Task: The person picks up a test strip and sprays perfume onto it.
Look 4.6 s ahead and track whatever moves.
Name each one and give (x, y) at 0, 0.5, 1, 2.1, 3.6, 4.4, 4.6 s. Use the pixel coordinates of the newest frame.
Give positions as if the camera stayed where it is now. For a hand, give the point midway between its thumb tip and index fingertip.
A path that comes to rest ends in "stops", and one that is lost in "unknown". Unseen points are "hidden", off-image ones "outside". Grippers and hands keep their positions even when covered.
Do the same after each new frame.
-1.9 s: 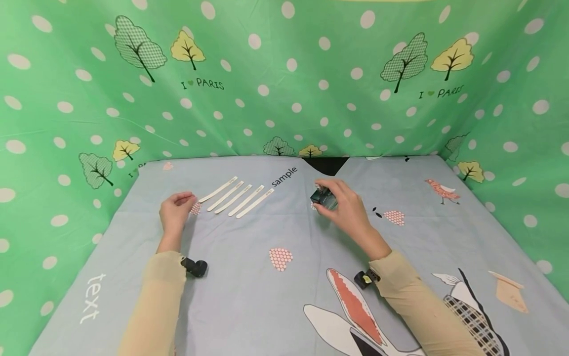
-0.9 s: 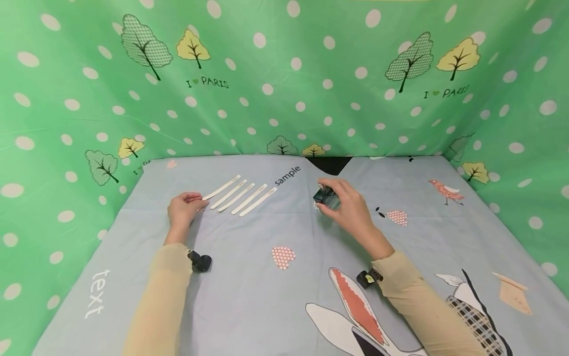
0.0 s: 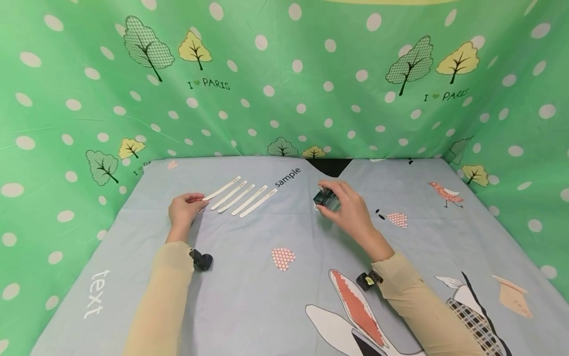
white paper test strip: (222, 189) (223, 189) (222, 189) (221, 188) (228, 186) (238, 184) (241, 184)
left hand: (198, 200) (198, 201) (199, 201) (197, 200) (203, 196) (213, 193) (215, 193)

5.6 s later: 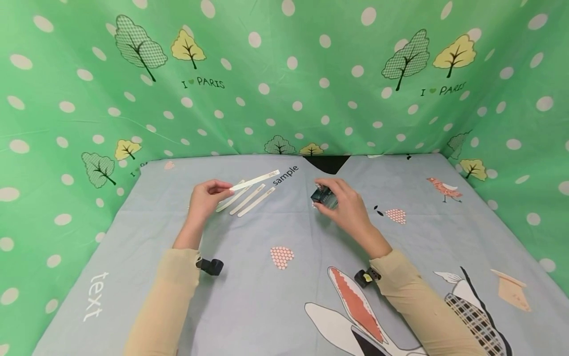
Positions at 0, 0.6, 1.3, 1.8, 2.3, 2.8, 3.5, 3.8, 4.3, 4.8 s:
white paper test strip: (254, 181) (261, 184) (265, 189) (268, 189) (267, 189) (261, 186) (254, 184) (249, 183) (239, 182) (227, 182)
left hand: (227, 189) (233, 192) (237, 195) (240, 195) (239, 196) (234, 193) (226, 191) (222, 191) (212, 191) (201, 191)

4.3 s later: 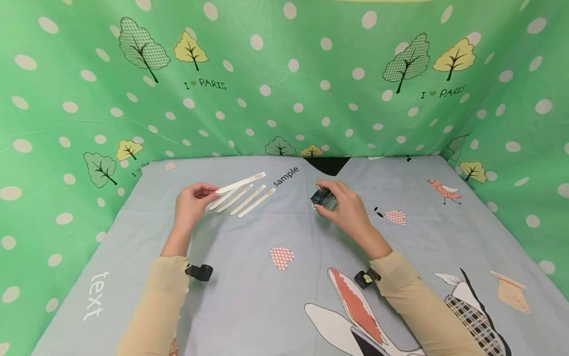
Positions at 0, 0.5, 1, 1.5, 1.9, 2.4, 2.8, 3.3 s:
white paper test strip: (240, 183) (229, 182) (219, 184) (211, 188) (212, 193) stops
left hand: (213, 191) (202, 192) (193, 194) (186, 198) (187, 203) stops

